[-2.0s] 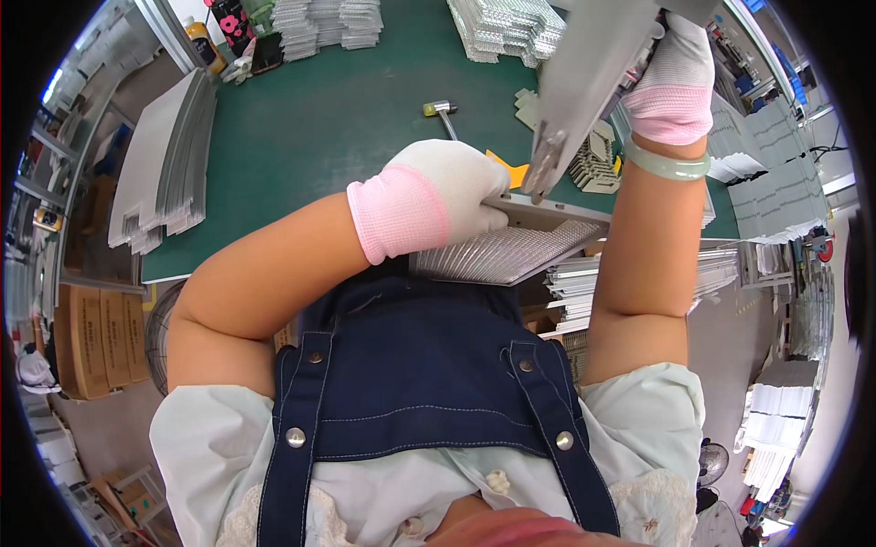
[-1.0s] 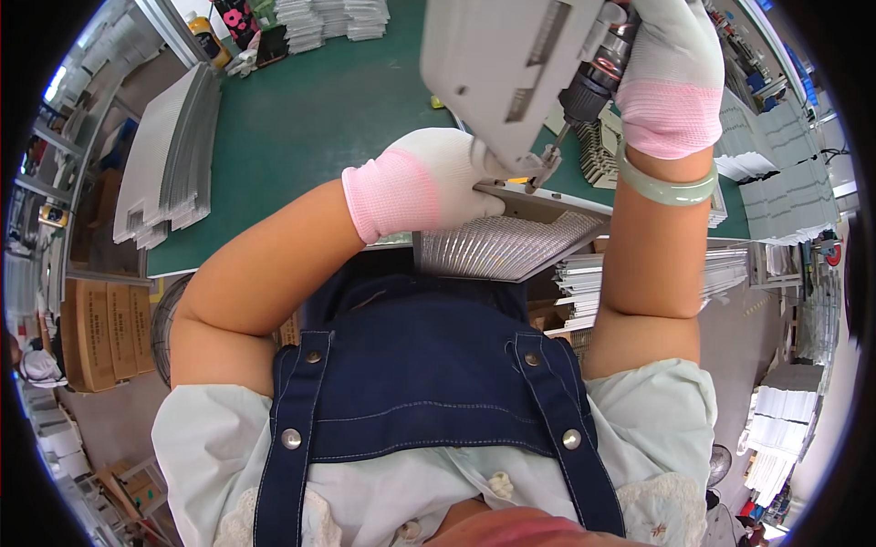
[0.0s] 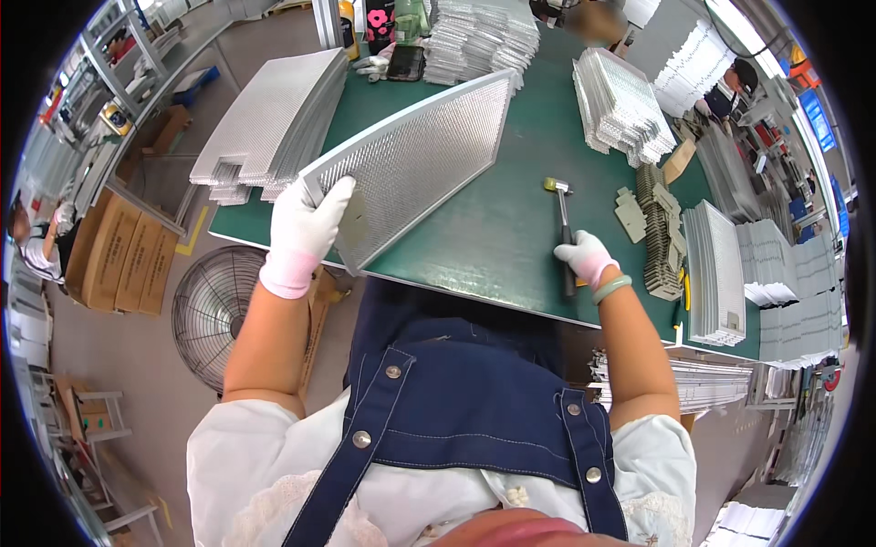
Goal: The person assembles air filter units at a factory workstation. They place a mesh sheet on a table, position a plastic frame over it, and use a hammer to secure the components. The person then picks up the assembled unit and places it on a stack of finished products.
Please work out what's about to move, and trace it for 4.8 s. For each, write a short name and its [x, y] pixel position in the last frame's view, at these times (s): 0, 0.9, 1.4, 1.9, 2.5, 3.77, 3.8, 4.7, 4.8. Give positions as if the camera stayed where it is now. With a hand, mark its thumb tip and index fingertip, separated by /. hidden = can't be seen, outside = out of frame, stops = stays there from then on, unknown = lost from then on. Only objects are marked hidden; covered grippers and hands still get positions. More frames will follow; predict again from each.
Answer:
grey automatic screw gun: [736, 142] [758, 135] stops
framed mesh filter: [411, 164] [430, 181] [439, 223] [453, 180] [452, 179] [725, 231] [737, 242] [724, 270] [724, 266]
black-handled hammer: [564, 230] [592, 141] [546, 149] [552, 224] [557, 218] [566, 237] stops
left hand: [351, 183]/[348, 170] [440, 259]/[456, 228] [443, 312]/[472, 285] [488, 273]/[493, 226] [485, 264]/[484, 217] [455, 279]/[462, 263] [451, 271]/[457, 253] [457, 274]/[466, 252] [463, 264]/[475, 241]
right hand: [561, 249]/[572, 245] [599, 185]/[609, 177] [554, 189]/[563, 181] [565, 268]/[574, 246] [569, 253]/[584, 227] [733, 324]/[728, 319] [743, 325]/[739, 321] [732, 325]/[728, 342] [731, 316]/[729, 325]

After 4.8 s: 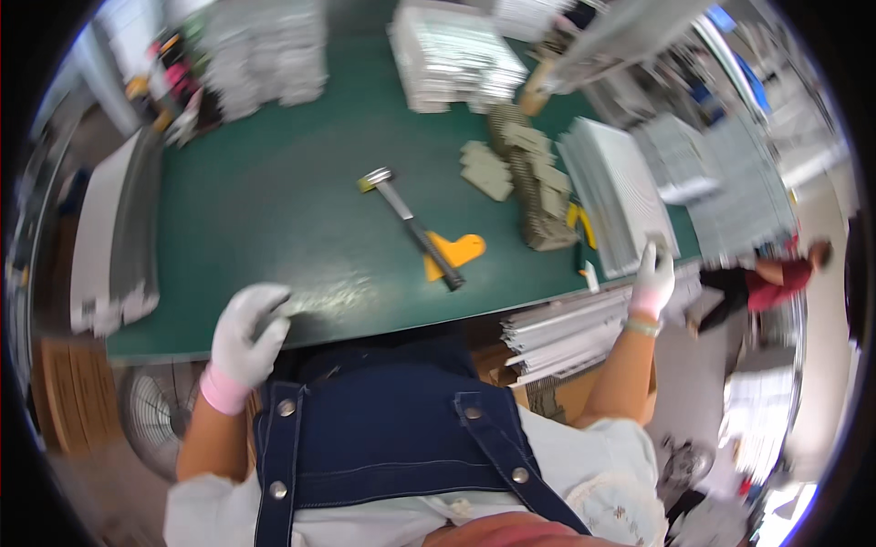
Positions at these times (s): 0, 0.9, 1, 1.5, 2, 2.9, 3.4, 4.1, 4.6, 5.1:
black-handled hammer: [412, 227] [422, 203] [424, 198] [446, 201] [442, 218] stops
notched metal mesh sheet: [100, 230] [111, 225] [110, 223] [83, 212] [249, 241] [293, 212] [296, 215] [287, 244] [287, 244] hidden
notched metal mesh sheet: [263, 19] [263, 19] [263, 19] [263, 19] [263, 19] [263, 19] [264, 9] [296, 88] [306, 223] [307, 228]
left hand: [281, 324]/[283, 295] [89, 295]/[73, 288] [91, 295]/[77, 287] [59, 281]/[50, 278] [236, 317]/[187, 279] [300, 297]/[287, 273] [228, 19]/[199, 30] [200, 107]/[204, 93] [266, 264]/[243, 246] [272, 269]/[250, 251]
right hand: [650, 243]/[651, 251] [443, 242]/[444, 215] [450, 234]/[450, 210] [463, 236]/[467, 211] [338, 224]/[314, 236] [362, 297]/[367, 271] [362, 312]/[355, 273] [402, 217]/[384, 215] [346, 255]/[383, 225] [347, 263]/[383, 232]

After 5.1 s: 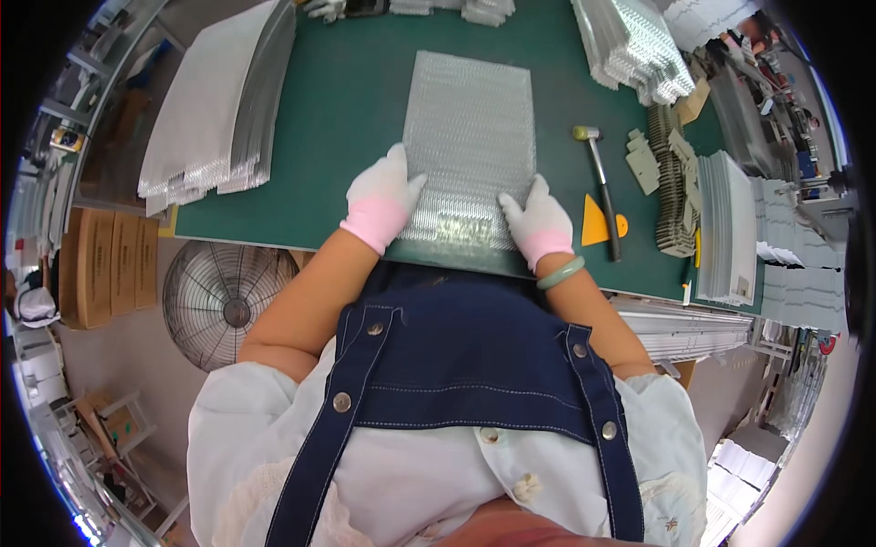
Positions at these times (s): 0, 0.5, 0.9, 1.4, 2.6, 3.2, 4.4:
left hand: [421, 177]/[397, 151] [406, 172]/[393, 131] [433, 195]/[421, 150] [423, 210]/[404, 156] [418, 209]/[401, 156] [639, 165]/[654, 143] [729, 296]/[718, 282]
right hand: [503, 197]/[541, 178] [495, 199]/[536, 174] [506, 194]/[517, 157] [769, 251]/[799, 265] [701, 253]/[704, 244] [750, 287]/[755, 278] [739, 310]/[737, 306]

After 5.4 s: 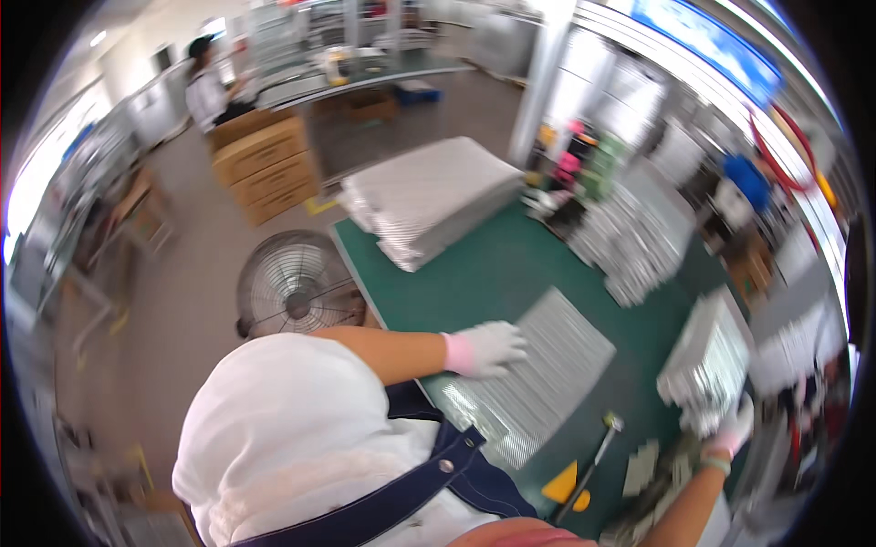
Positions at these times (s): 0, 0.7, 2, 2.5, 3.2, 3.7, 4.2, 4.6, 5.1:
left hand: [502, 374]/[523, 356] [497, 375]/[519, 353] [489, 370]/[512, 352] [489, 368]/[512, 350] [484, 365]/[506, 347] stops
right hand: [735, 399]/[742, 391] [728, 380]/[735, 398] [713, 395]/[724, 402] [710, 407]/[723, 409] [719, 396]/[727, 405] [737, 384]/[742, 398] [751, 380]/[754, 394] [767, 407]/[771, 421] [730, 418]/[722, 419]

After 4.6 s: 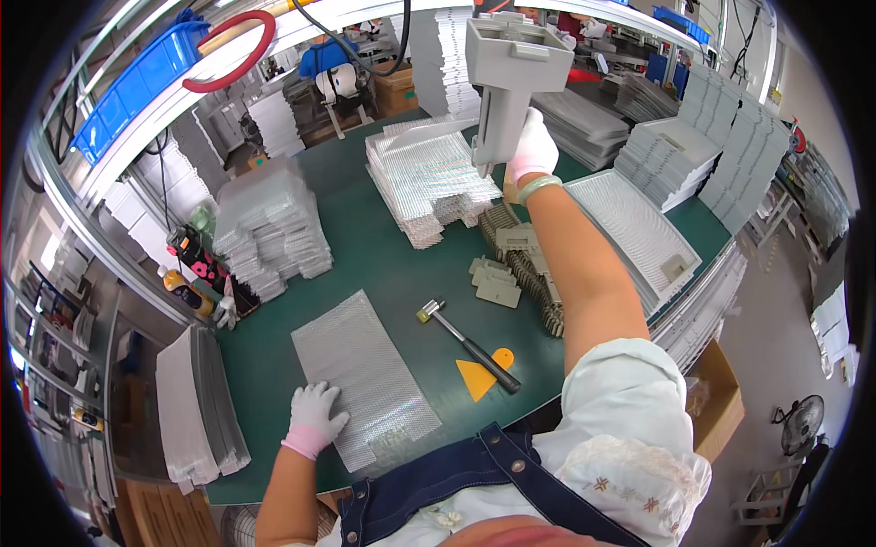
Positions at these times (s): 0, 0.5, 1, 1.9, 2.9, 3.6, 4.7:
notched metal mesh sheet: [435, 157] [438, 162] [441, 122] [360, 372] [366, 368] [357, 370] [352, 373]
left hand: [346, 418]/[336, 392] [345, 413]/[337, 390] [344, 410]/[335, 388] [339, 420]/[301, 407] [349, 411]/[319, 414] [340, 416]/[317, 416] [340, 434]/[319, 439]
right hand: [500, 124]/[521, 118] [500, 165]/[499, 173] [511, 152]/[507, 126] [417, 397]/[439, 371] [418, 398]/[442, 371] [406, 406]/[421, 388] [403, 411]/[415, 381]

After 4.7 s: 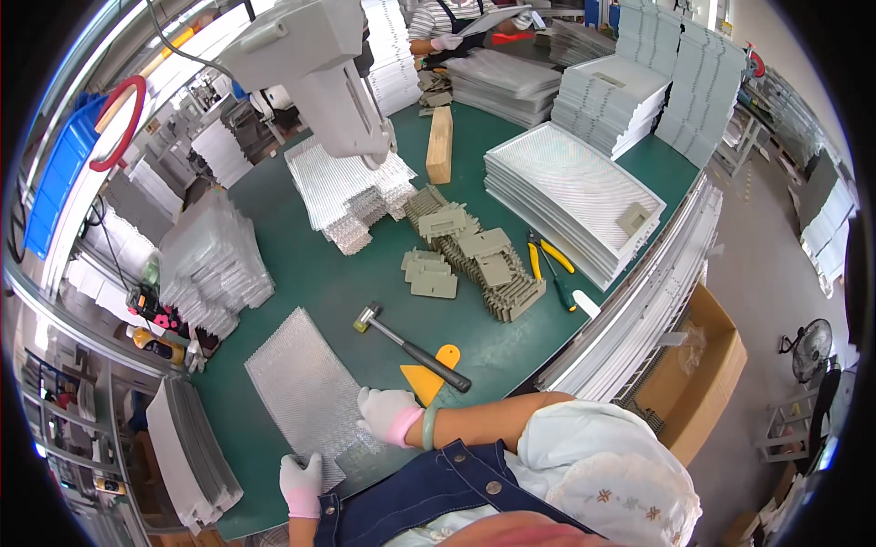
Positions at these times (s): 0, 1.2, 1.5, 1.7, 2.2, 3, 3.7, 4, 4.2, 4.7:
notched metal mesh sheet: [312, 394] [316, 396] [316, 396] [316, 396] [313, 395] [274, 423] stops
framed mesh filter: [495, 21] [477, 60] [484, 59] [507, 75] [648, 266] [312, 522] [317, 485] [318, 477] [315, 475] [313, 470]
left hand: [314, 456]/[298, 463] [325, 460]/[297, 450] [326, 466]/[296, 455] [324, 464]/[294, 451] [318, 444]/[308, 447] [283, 439]/[252, 419] [474, 409]/[434, 413] [473, 408]/[433, 411] [476, 416]/[433, 415] [475, 413]/[422, 394]
right hand: [363, 425]/[370, 392] [534, 60]/[517, 85] [511, 64]/[507, 68] [575, 83]/[569, 87] [805, 276]/[793, 253] [440, 412]/[417, 399] [443, 419]/[438, 413] [440, 418]/[437, 410] [438, 422]/[435, 413] [442, 414]/[433, 410]

